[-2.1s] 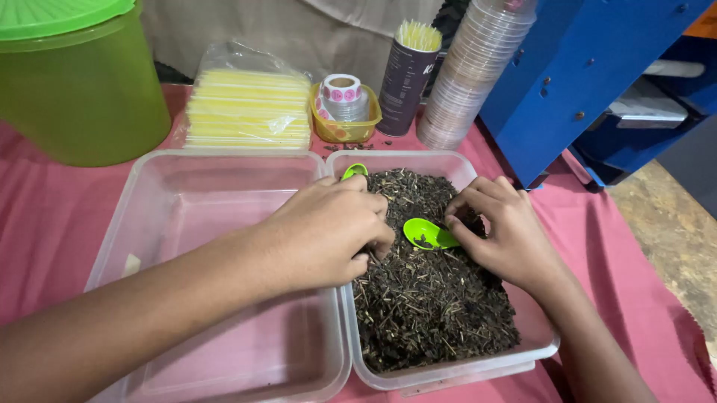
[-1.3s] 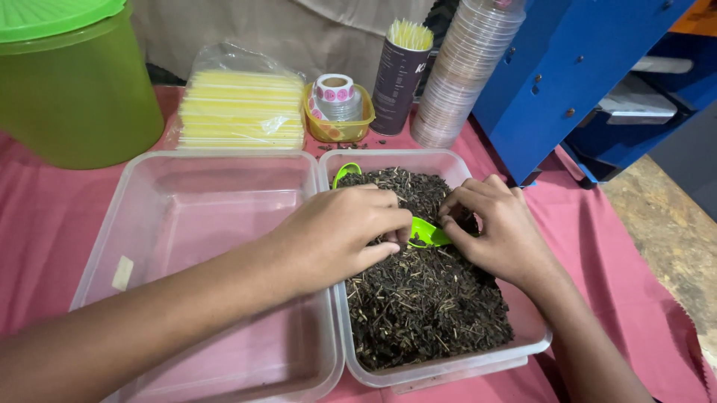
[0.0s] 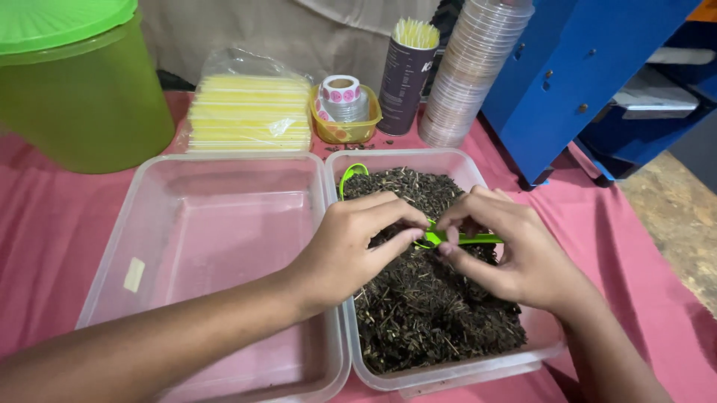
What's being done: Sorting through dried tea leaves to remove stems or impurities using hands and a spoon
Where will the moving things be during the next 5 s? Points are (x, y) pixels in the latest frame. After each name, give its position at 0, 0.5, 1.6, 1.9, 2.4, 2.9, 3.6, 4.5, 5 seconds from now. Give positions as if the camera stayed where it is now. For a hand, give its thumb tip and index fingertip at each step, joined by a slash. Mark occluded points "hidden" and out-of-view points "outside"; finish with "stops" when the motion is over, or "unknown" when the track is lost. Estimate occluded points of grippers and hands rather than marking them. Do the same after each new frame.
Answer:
green plastic spoon: (437, 236) (437, 236) (437, 236) (437, 236) (437, 236) (437, 236) (442, 234) (446, 238) (431, 302)
thin dried tea stem: hidden (430, 230) (428, 227) (426, 227) (426, 224) (426, 223) (417, 217) hidden hidden
left hand: (422, 235)/(427, 227) (422, 236)/(419, 226) (416, 230)/(416, 224) (413, 232)/(414, 226) (414, 228)/(413, 223) (414, 224)/(410, 227) (411, 217)/(407, 224) (402, 209)/(398, 209) (396, 203)/(393, 206)
right hand: (441, 245)/(441, 234) (440, 235)/(444, 230) (438, 235)/(438, 231) (438, 234)/(439, 229) (438, 234)/(435, 225) (437, 232)/(436, 226) (470, 241)/(491, 232) (470, 232)/(474, 232) (462, 293)/(454, 292)

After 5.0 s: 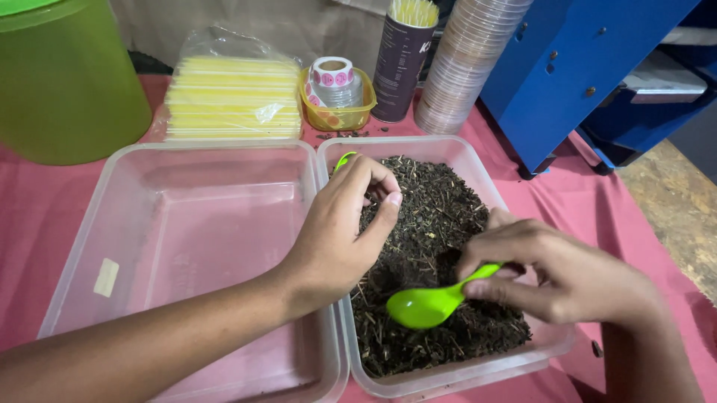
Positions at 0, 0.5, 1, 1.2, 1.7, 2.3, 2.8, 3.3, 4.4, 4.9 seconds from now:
green plastic spoon: (435, 302) (447, 222) (459, 207) (451, 221) (470, 176) (455, 180) (447, 197) (457, 175) (438, 194) (445, 154)
thin dried tea stem: hidden hidden hidden hidden hidden hidden hidden (412, 195) (404, 196) (393, 183)
left hand: (395, 195)/(392, 198) (395, 194)/(391, 198) (397, 199)/(393, 205) (399, 199)/(395, 206) (394, 195)/(390, 206) (400, 197)/(388, 216) (393, 190)/(390, 207) (402, 201)/(393, 200) (393, 204)/(390, 201) (374, 184)/(368, 180)
right hand: (469, 293)/(458, 291) (476, 220)/(481, 220) (488, 208)/(519, 227) (468, 221)/(495, 239) (499, 190)/(509, 170) (483, 191)/(483, 190) (473, 192)/(460, 195) (488, 178)/(483, 163) (487, 188)/(453, 186) (474, 182)/(455, 139)

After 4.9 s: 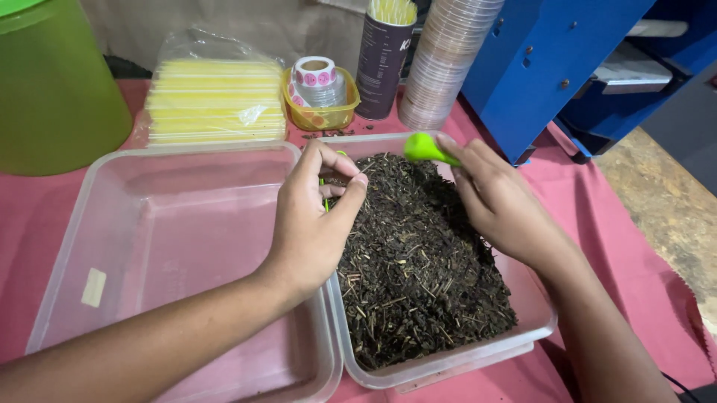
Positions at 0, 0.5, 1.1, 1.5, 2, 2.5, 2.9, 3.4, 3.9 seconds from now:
green plastic spoon: (428, 149) (391, 171) (417, 152) (391, 155) (410, 179) (409, 168) (413, 183) (398, 183) (433, 151)
thin dried tea stem: (378, 179) (368, 168) (369, 167) (365, 169) (370, 172) (367, 169) (369, 172) (367, 170) hidden
right hand: (457, 175)/(437, 134) (436, 183)/(403, 158) (463, 149)/(442, 145) (423, 160)/(407, 154) (432, 167)/(413, 172) (436, 163)/(440, 174) (425, 182)/(419, 185) (437, 166)/(417, 169) (453, 149)/(456, 152)

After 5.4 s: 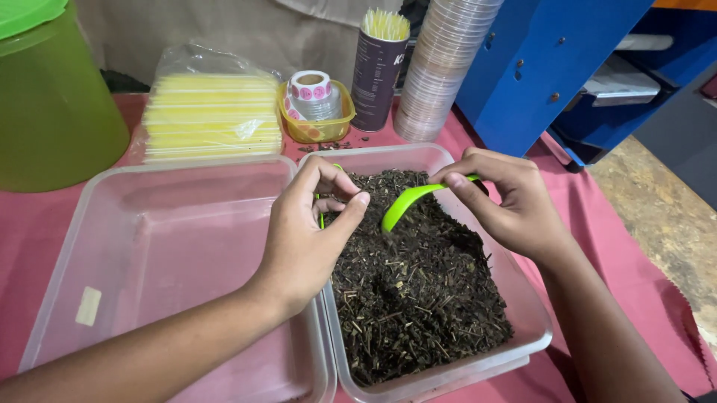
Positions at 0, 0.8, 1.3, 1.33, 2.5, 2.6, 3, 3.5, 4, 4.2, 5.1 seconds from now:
green plastic spoon: (410, 198) (428, 187) (409, 206) (409, 206) (416, 231) (416, 231) (409, 216) (423, 233) (430, 209) (412, 249) (409, 322)
left hand: (365, 197)/(353, 190) (376, 210)/(386, 194) (378, 214)/(386, 203) (379, 213)/(386, 203) (372, 205)/(375, 202) (373, 205)/(375, 204) (369, 204)/(370, 200) (369, 203)/(369, 198) (364, 195)/(365, 210) (364, 194)/(364, 213) (354, 186)/(353, 217)
right hand: (445, 174)/(432, 186) (465, 159)/(452, 166) (425, 194)/(422, 201) (426, 195)/(419, 200) (437, 205)/(422, 212) (437, 201)/(426, 210) (453, 187)/(423, 190) (442, 196)/(431, 211) (463, 167)/(452, 183) (448, 203)/(419, 212) (426, 291)/(403, 291)

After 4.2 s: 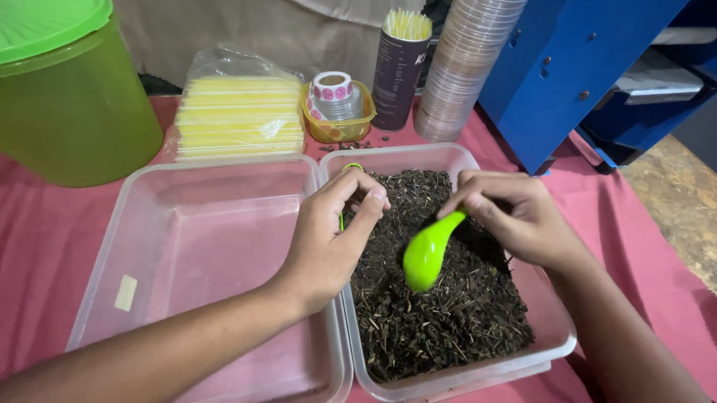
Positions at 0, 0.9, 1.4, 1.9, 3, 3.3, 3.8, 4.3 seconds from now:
green plastic spoon: (430, 247) (426, 319) (474, 268) (460, 319) (457, 213) (458, 214) (438, 226) (463, 242)
left hand: (383, 191)/(384, 211) (374, 184)/(372, 215) (374, 185)/(373, 219) (383, 190)/(376, 212) (369, 171)/(366, 196) (391, 195)/(386, 216) (386, 187)/(383, 206) (393, 202)/(385, 209)
right hand: (468, 202)/(439, 211) (443, 289)/(420, 289) (487, 239)/(475, 244) (486, 289)/(460, 284) (488, 176)/(477, 190) (486, 176)/(479, 192) (473, 200)/(454, 197) (486, 212)/(473, 212)

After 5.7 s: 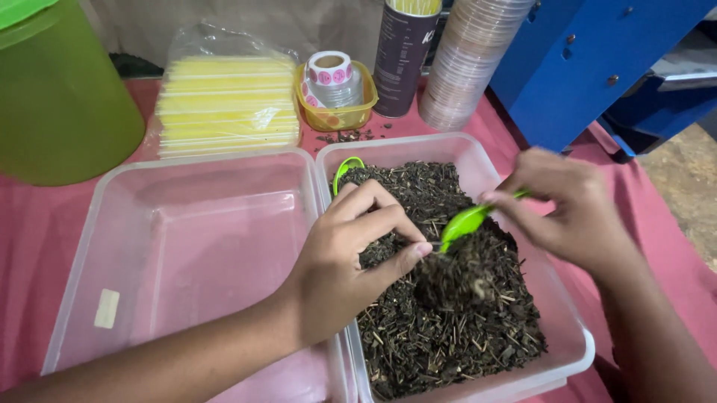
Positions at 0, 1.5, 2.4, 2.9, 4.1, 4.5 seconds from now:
green plastic spoon: (468, 219) (488, 207) (508, 246) (489, 212) (481, 208) (459, 208)
left hand: (426, 247)/(423, 249) (427, 244)/(418, 245) (426, 246)/(417, 244) (414, 229)/(407, 234) (411, 222)/(403, 238) (410, 223)/(404, 232)
right hand: (482, 202)/(487, 208) (488, 188)/(510, 210) (498, 250)/(539, 256) (500, 207)/(498, 214) (486, 205)/(478, 214) (496, 205)/(474, 192)

